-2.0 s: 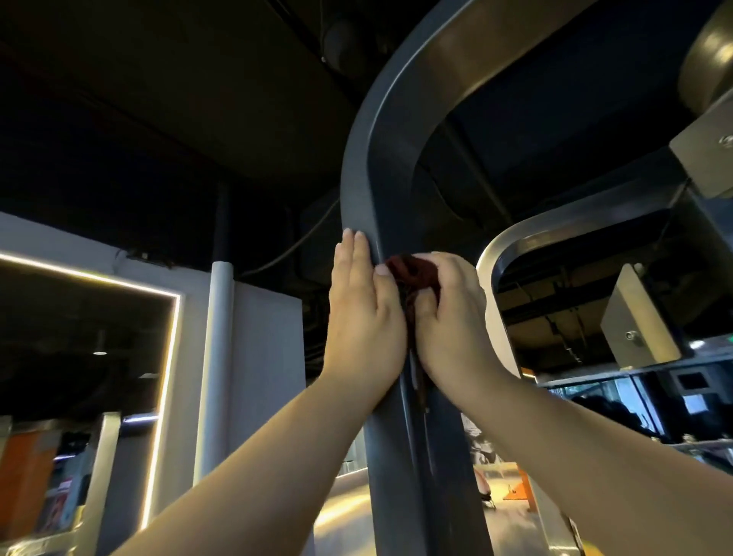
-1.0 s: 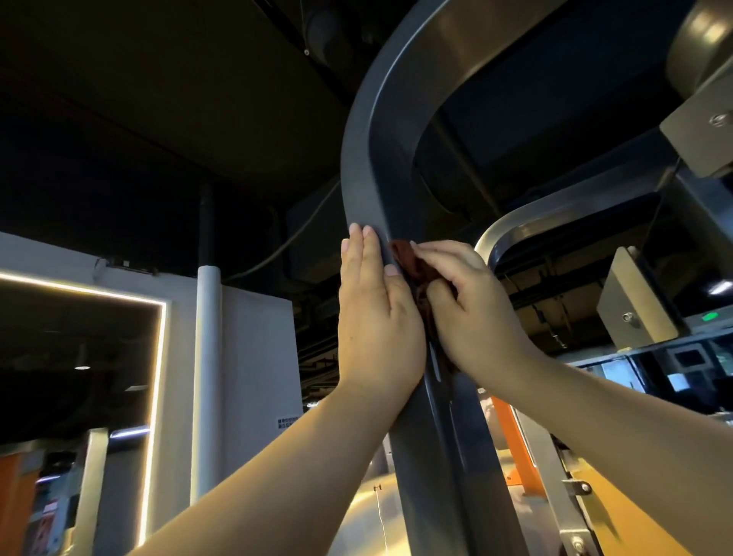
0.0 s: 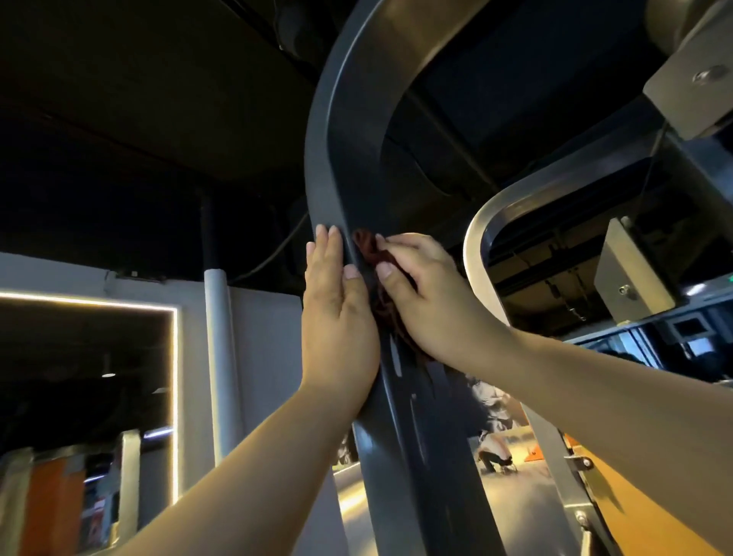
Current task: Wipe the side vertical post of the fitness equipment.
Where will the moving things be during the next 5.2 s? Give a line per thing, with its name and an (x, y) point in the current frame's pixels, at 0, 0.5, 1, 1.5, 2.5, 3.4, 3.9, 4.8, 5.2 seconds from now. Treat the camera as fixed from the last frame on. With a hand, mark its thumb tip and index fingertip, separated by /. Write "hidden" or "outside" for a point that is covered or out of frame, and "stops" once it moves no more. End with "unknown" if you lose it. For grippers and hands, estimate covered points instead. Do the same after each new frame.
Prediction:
dark red cleaning cloth: (378, 266) (375, 259) (363, 226) (361, 230) (369, 261) (385, 321) (389, 353) (394, 365) (409, 421)
left hand: (349, 266)/(330, 224) (358, 272)/(346, 231) (348, 220)/(342, 180) (344, 232)/(340, 189) (348, 238)/(336, 197) (364, 299)/(350, 248) (371, 338)/(359, 285) (364, 347)/(357, 295) (374, 395)/(362, 334)
right hand: (384, 267)/(373, 243) (385, 264)/(377, 226) (372, 235)/(369, 197) (378, 232)/(366, 197) (387, 270)/(372, 238) (402, 334)/(385, 301) (412, 366)/(391, 332) (420, 376)/(395, 340) (430, 453)/(406, 391)

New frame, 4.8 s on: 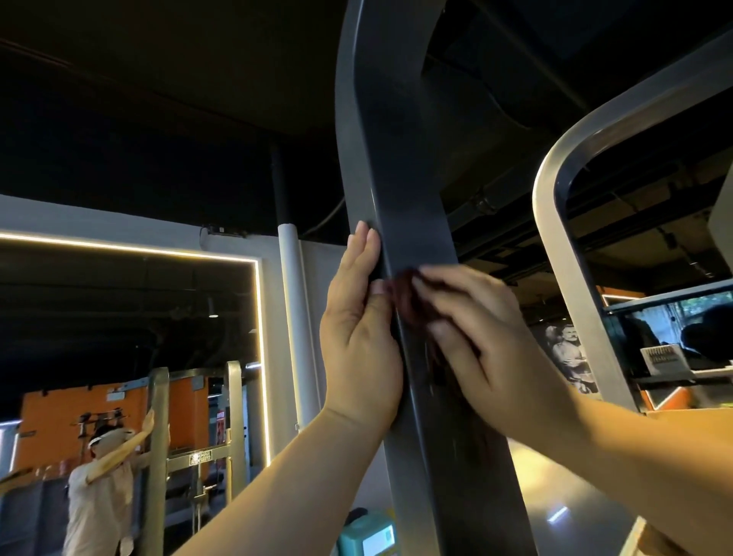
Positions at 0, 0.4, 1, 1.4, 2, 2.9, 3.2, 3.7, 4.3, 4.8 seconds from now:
dark red cleaning cloth: (412, 306) (421, 359) (423, 345) (446, 442) (454, 469) (434, 408) (409, 261) (381, 180) (375, 96) (398, 220)
left hand: (379, 287)/(375, 237) (389, 333)/(380, 275) (387, 332)/(378, 278) (396, 345)/(383, 289) (399, 376)/(385, 318) (389, 379)/(389, 329) (375, 238)/(361, 198) (371, 231)/(370, 198) (373, 175)/(360, 122) (368, 176)/(355, 130)
right hand: (437, 318)/(416, 282) (440, 390)/(421, 331) (438, 368)/(422, 319) (461, 468)/(433, 404) (479, 489)/(446, 429) (453, 442)/(436, 378) (428, 267)/(420, 221) (396, 181)/(385, 139) (389, 99)/(382, 68) (407, 242)/(394, 190)

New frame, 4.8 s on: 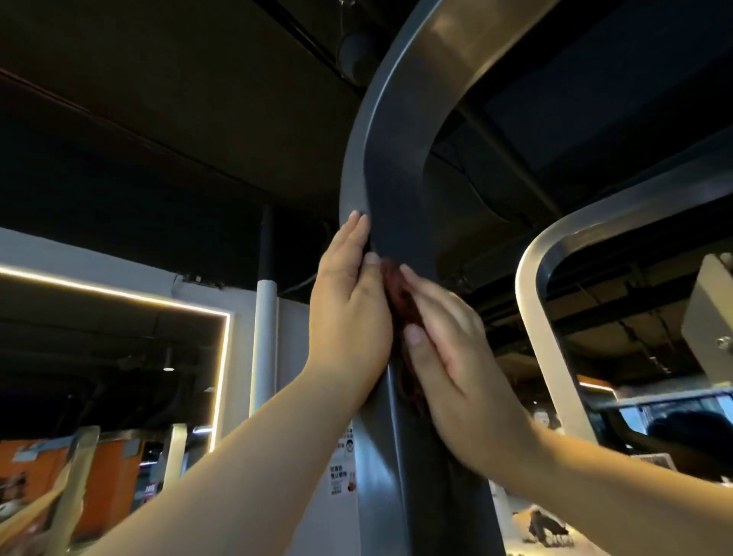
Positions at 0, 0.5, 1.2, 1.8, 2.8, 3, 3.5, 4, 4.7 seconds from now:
dark red cleaning cloth: (400, 305) (408, 359) outside outside outside outside outside outside outside
left hand: (371, 255)/(362, 209) (384, 372)/(373, 309) (393, 523)/(375, 439) outside/(390, 537) outside outside outside outside outside
right hand: (408, 330)/(398, 274) (426, 391)/(419, 333) outside outside outside outside outside outside outside

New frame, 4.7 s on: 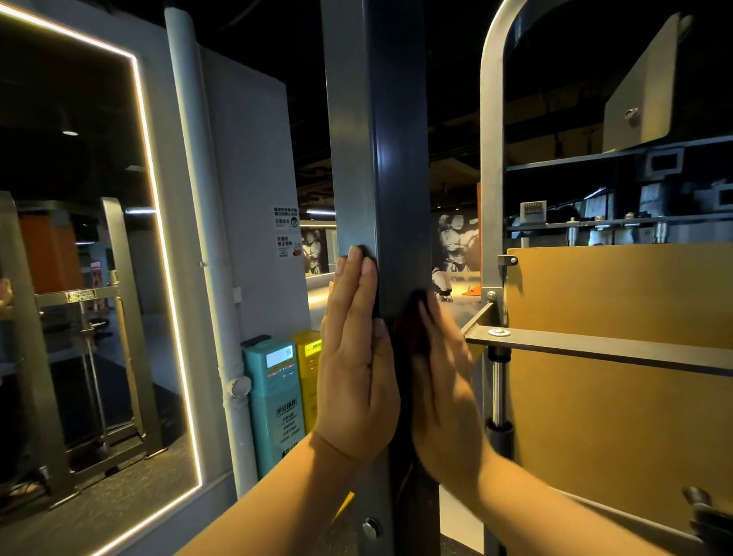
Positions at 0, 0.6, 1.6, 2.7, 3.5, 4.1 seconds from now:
dark red cleaning cloth: (413, 332) (400, 286) (406, 311) (416, 419) (411, 431) (408, 466)
left hand: (374, 321)/(360, 266) (373, 331)/(360, 274) (376, 384)/(366, 333) (382, 430)/(363, 375) (375, 440)/(359, 388) (377, 455)/(358, 404)
right hand: (410, 355)/(423, 306) (408, 304)/(412, 254) (414, 321)/(424, 271) (412, 433)/(425, 381) (415, 446)/(426, 393) (412, 477)/(425, 422)

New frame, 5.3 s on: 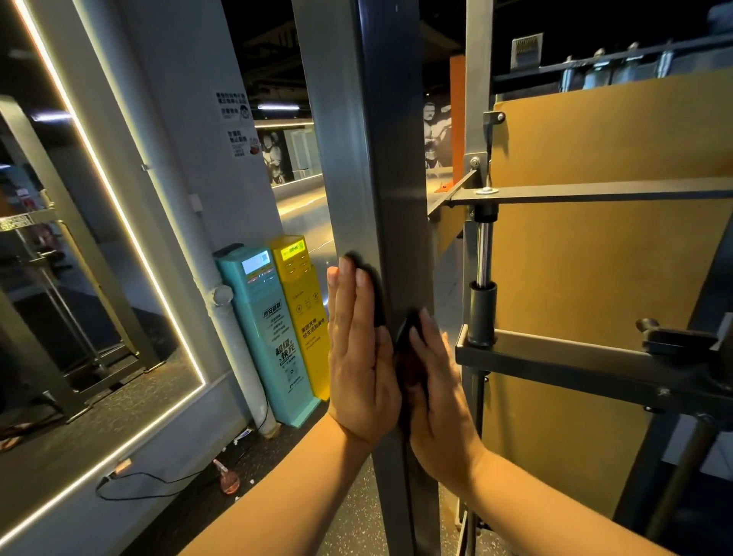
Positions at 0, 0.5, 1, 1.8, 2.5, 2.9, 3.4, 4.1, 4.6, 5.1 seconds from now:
dark red cleaning cloth: (407, 361) (409, 349) (409, 343) (403, 285) (398, 360) (387, 339) (396, 349) (399, 322) (402, 298) (385, 66)
left hand: (376, 320)/(353, 268) (375, 321)/(352, 268) (379, 323)/(355, 268) (379, 337)/(354, 287) (383, 360)/(358, 313) (382, 353)/(357, 306) (382, 357)/(357, 312) (366, 279)/(336, 223) (371, 256)/(344, 195) outside
right hand: (408, 374)/(410, 325) (410, 360)/(408, 321) (415, 354)/(419, 305) (412, 285)/(406, 249) (402, 366)/(400, 324) (400, 346)/(394, 308) (391, 354)/(398, 304) (403, 336)/(399, 295) (396, 316)/(405, 268) (382, 101)/(393, 23)

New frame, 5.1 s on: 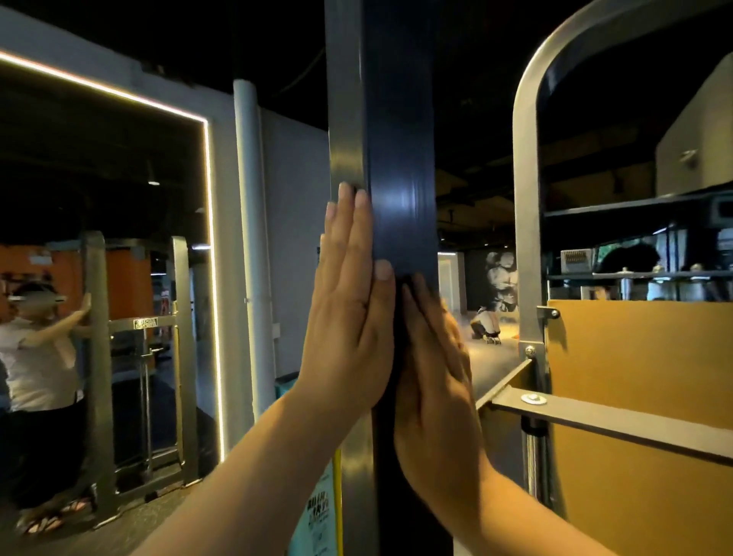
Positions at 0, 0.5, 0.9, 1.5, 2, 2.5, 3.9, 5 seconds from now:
dark red cleaning cloth: (401, 321) (386, 205) (386, 70) outside (391, 104) (392, 260) outside outside
left hand: (376, 267)/(355, 205) (357, 155)/(335, 95) (368, 50)/outside (361, 48)/outside (352, 151)/(340, 95) (353, 281)/(342, 233) outside/(351, 512) outside/(348, 554)
right hand: (396, 346)/(409, 293) (397, 242)/(399, 180) (395, 104)/(394, 34) outside (405, 122)/(400, 73) (407, 286)/(407, 237) outside/(420, 544) outside

